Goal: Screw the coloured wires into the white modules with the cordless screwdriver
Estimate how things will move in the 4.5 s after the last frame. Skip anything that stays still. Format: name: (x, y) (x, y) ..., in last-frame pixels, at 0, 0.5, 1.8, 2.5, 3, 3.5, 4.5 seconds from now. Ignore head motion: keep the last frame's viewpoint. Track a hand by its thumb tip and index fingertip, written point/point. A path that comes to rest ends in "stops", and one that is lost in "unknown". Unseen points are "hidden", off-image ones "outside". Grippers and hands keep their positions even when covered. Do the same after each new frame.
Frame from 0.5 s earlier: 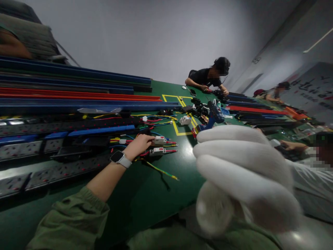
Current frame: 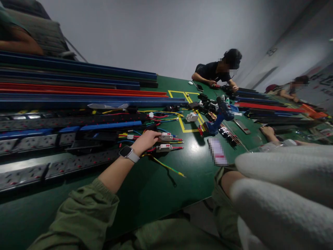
left hand: (161, 138)/(166, 134) (160, 137)/(166, 136) (160, 138)/(165, 138) (160, 138)/(163, 139) (160, 137)/(162, 139) (160, 138)/(163, 138) (171, 115)/(172, 116)

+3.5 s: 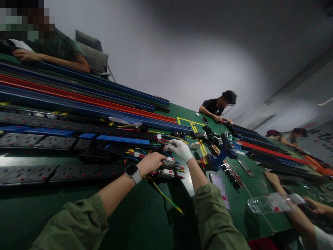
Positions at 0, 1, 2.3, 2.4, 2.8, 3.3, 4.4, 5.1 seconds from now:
blue cordless screwdriver: (225, 149) (225, 152) (200, 171) (197, 169) (193, 166) (191, 167) (194, 167) (194, 166)
left hand: (163, 161)/(165, 162) (178, 141)/(178, 142) (174, 148)/(170, 147) stops
right hand: (171, 147)/(169, 143) (223, 156)/(228, 152) (191, 173)/(192, 171) (190, 171)/(190, 166) (187, 170)/(185, 162) (185, 172)/(184, 165) (185, 172)/(186, 171) (186, 173)/(190, 177)

